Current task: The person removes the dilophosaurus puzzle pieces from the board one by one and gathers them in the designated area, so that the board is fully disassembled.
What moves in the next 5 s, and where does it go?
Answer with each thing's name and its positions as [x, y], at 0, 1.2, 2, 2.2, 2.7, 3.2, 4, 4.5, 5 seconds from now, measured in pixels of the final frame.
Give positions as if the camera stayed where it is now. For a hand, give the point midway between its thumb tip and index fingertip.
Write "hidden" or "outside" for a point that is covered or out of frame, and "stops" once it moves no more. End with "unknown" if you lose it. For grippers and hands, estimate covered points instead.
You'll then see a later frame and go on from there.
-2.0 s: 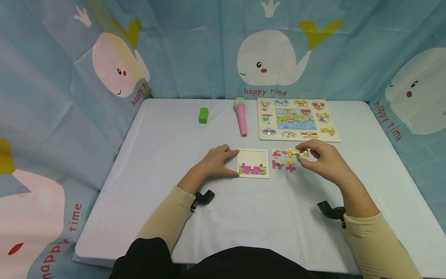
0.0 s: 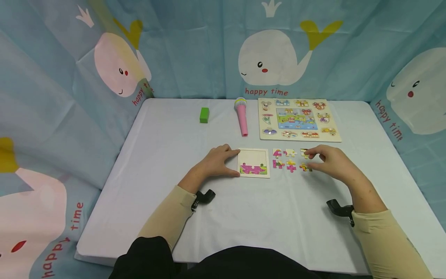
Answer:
pink puzzle piece with green corner: [245, 168] [245, 168] [245, 168] [245, 168] [245, 167] [246, 166] [264, 158] [277, 162] [279, 177]
right hand: [303, 161] [263, 157] [240, 169] [239, 171] [240, 170] [241, 168] [260, 160] [274, 165] [276, 178]

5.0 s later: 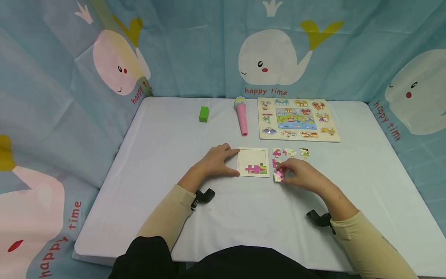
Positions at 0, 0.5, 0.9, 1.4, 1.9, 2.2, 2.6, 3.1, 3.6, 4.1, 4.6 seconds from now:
mostly pink puzzle piece: [253, 169] [253, 169] [253, 169] [253, 169] [253, 169] [253, 169] [253, 168] [253, 168] [253, 169] [258, 164] [273, 162]
right hand: [276, 177] [275, 178] [274, 173] [264, 168] [252, 168] [249, 170] [250, 170] [249, 171] [249, 171] [255, 167] [271, 165]

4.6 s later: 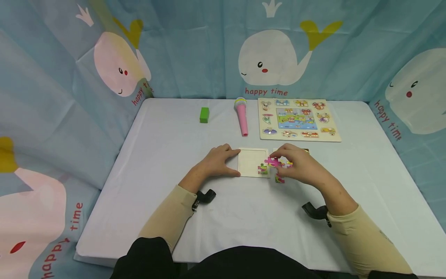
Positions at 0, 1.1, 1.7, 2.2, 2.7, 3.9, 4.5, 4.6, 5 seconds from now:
mostly pink puzzle piece: [273, 162] [294, 177] [294, 179] stops
green puzzle piece with pink patch: [263, 169] [263, 169] [263, 169] [263, 169] [263, 169] [262, 168] [265, 165] [268, 163] [289, 161]
right hand: [271, 165] [292, 179] [292, 182] [285, 173] [266, 168] [259, 171] [262, 165] [265, 165] [285, 163]

